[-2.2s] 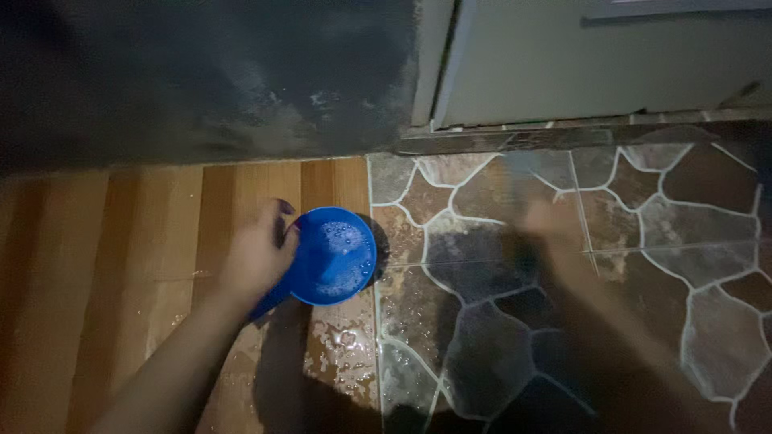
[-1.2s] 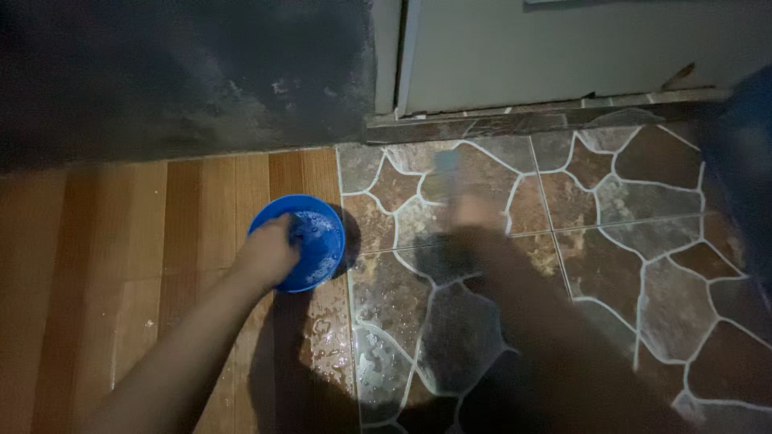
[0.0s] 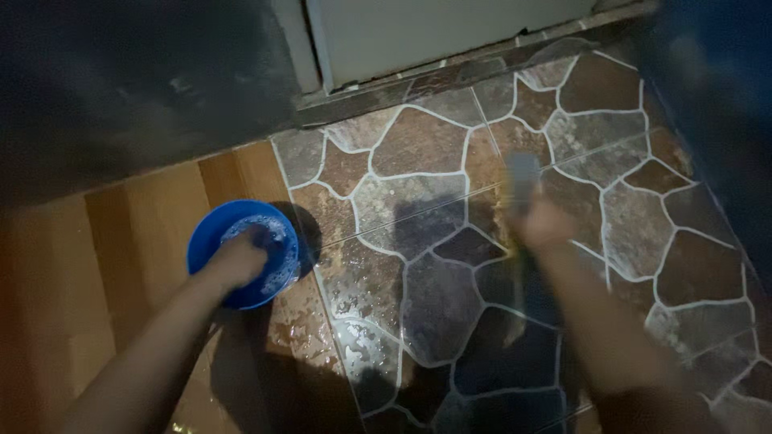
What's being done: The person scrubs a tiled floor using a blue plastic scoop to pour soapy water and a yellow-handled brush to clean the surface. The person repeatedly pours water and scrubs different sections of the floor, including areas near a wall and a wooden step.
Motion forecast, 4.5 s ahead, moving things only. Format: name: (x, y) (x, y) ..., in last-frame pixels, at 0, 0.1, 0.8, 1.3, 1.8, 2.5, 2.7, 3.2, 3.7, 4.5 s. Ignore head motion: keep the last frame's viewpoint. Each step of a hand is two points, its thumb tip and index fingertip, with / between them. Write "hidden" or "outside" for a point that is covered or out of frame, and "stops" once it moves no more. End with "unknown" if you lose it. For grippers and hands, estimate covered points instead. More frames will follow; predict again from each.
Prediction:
blue plastic scoop: (244, 254) (244, 254) (244, 254) (244, 254) (244, 254) (244, 254) (211, 276) (180, 400) outside outside
grey scrub brush with yellow bristles: (520, 197) (577, 212) (371, 286) (577, 240) (556, 219) (523, 254) (494, 288) (519, 327) (548, 338) (563, 338)
left hand: (259, 255)/(263, 234) (260, 249)/(262, 228) (263, 237)/(262, 236) (274, 239)/(271, 240) (263, 327)/(236, 311) (199, 423)/(139, 368) outside/(132, 418) outside outside outside
right hand: (500, 216)/(527, 195) (554, 216)/(587, 206) (384, 315)/(369, 286) (562, 257)/(584, 219) (548, 255)/(559, 215) (512, 285)/(518, 220) (496, 327)/(499, 274) (503, 362)/(518, 295) (531, 368)/(551, 321) (546, 368)/(565, 312)

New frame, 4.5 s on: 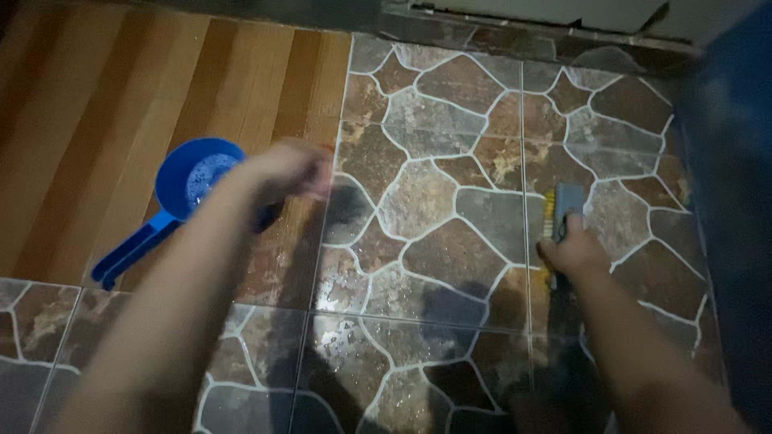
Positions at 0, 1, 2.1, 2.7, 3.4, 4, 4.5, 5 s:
grey scrub brush with yellow bristles: (563, 227) (380, 193) (526, 166) (351, 115) (667, 115) (537, 76) (387, 43) (527, 62)
left hand: (326, 155)/(332, 173) (202, 210)/(174, 180) (346, 204)/(325, 180) (356, 178)/(330, 158) (456, 130)/(441, 105) (451, 127)/(438, 102) (437, 116)/(418, 115) (442, 124)/(435, 108)
right hand: (540, 244)/(573, 210) (367, 220)/(379, 201) (503, 174)/(527, 163) (350, 135)/(350, 120) (649, 125)/(676, 117) (517, 87)/(538, 77) (389, 64)/(386, 57) (518, 78)/(533, 60)

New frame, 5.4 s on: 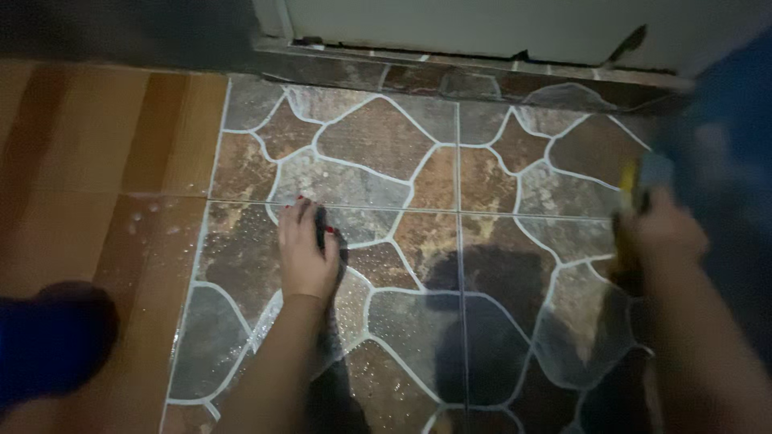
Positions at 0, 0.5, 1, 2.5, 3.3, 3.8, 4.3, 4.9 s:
grey scrub brush with yellow bristles: (644, 199) (562, 238) (220, 222) (384, 272) (510, 325) outside (480, 361) (301, 426)
left hand: (328, 234)/(314, 206) (311, 248)/(292, 222) (239, 303)/(208, 278) (272, 283)/(247, 248) (330, 355)/(318, 310) (356, 368)/(342, 319) (301, 390)/(285, 341) outside/(249, 411)
right hand: (621, 210)/(652, 196) (552, 243)/(579, 225) (223, 249)/(220, 236) (368, 302)/(380, 296) (497, 339)/(504, 334) outside (453, 389)/(458, 390) outside

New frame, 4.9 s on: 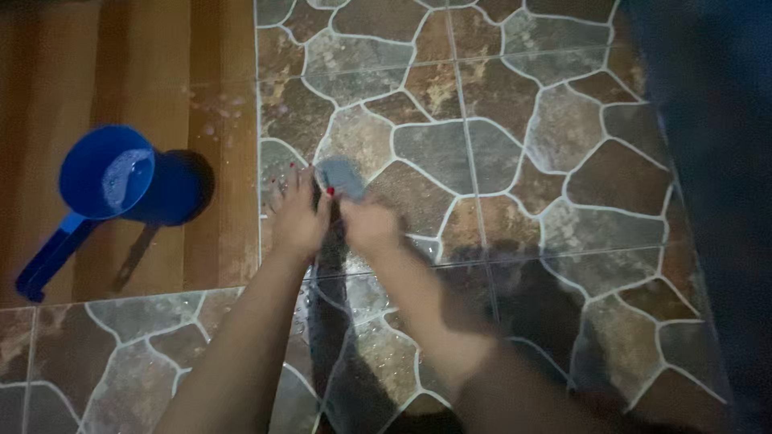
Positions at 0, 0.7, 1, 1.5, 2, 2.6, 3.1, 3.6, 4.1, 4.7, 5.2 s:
blue plastic scoop: (113, 180) (113, 180) (113, 180) (113, 180) (113, 180) (113, 180) (113, 180) (113, 180) (113, 180) (113, 180) (106, 228)
grey scrub brush with yellow bristles: (346, 188) (653, 221) (660, 217) (441, 204) (386, 204) (660, 188) (353, 141) (279, 239) (317, 312) (487, 353) (570, 330)
left hand: (331, 196)/(311, 167) (377, 228)/(362, 199) (349, 239)/(337, 211) (334, 189)/(325, 174) (336, 188)/(326, 171) (410, 229)/(391, 200) (329, 225)/(303, 199) (262, 249)/(235, 223) (275, 283)/(263, 247) (100, 260)/(66, 222) (84, 296)/(112, 274)
right hand: (353, 221)/(347, 201) (625, 242)/(647, 233) (653, 240)/(668, 213) (424, 237)/(431, 234) (400, 236)/(408, 230) (630, 206)/(656, 193) (353, 168)/(363, 165) (297, 277)/(291, 258) (321, 353)/(319, 308) (475, 390)/(495, 351) (540, 364)/(582, 317)

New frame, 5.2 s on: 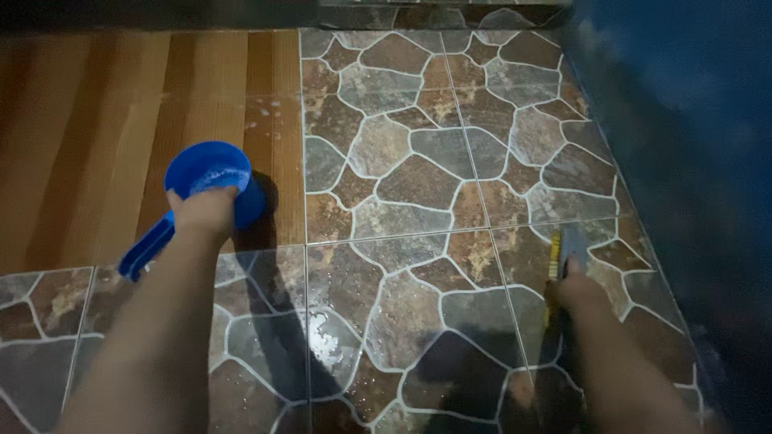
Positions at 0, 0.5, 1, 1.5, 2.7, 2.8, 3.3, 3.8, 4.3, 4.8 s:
blue plastic scoop: (210, 183) (231, 230) (209, 229) stops
grey scrub brush with yellow bristles: (566, 263) (587, 257) (622, 326) (638, 367) (492, 231) (419, 224) (417, 237) (621, 252) (633, 217) (514, 180)
left hand: (219, 208)/(235, 199) (230, 267)/(235, 255) (232, 229)/(231, 231) (254, 205)/(256, 222) (316, 274)/(302, 241) (315, 268)/(297, 240) (352, 257)/(335, 237) (420, 242)/(399, 209) (450, 233)/(433, 200) (418, 210)/(401, 190)
right hand: (546, 288)/(574, 256) (570, 273)/(590, 260) (593, 351)/(625, 340) (609, 385)/(639, 371) (479, 251)/(488, 243) (407, 263)/(417, 258) (422, 266)/(417, 248) (604, 272)/(628, 244) (620, 233)/(638, 210) (493, 206)/(505, 181)

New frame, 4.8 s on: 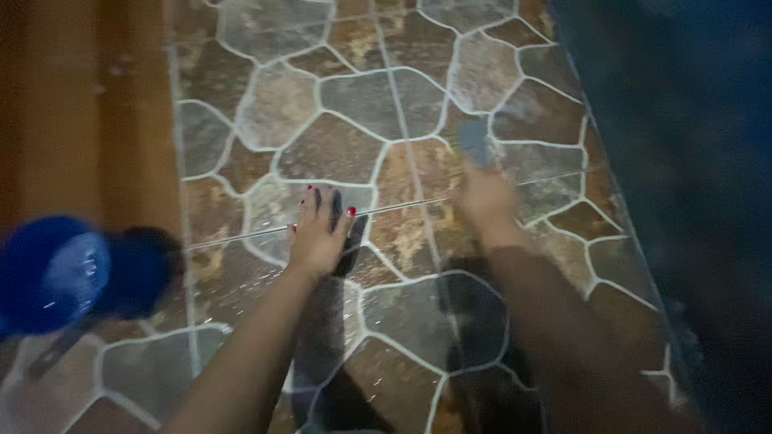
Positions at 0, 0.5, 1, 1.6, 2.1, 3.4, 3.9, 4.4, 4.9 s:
grey scrub brush with yellow bristles: (475, 157) (249, 274) (486, 157) (521, 257) (208, 374) (574, 274) (243, 362) (426, 259) (589, 180)
left hand: (352, 213)/(330, 184) (224, 260)/(201, 246) (273, 271)/(240, 247) (248, 257)/(235, 238) (198, 251)/(198, 232) (315, 263)/(308, 233) (229, 279)/(227, 249) (305, 329)/(288, 274) (391, 305)/(371, 245)
right hand: (450, 194)/(465, 158) (251, 305)/(254, 283) (473, 187)/(483, 153) (492, 284)/(518, 271) (194, 412)/(212, 391) (548, 301)/(576, 292) (230, 393)/(228, 372) (418, 299)/(430, 275) (567, 194)/(585, 182)

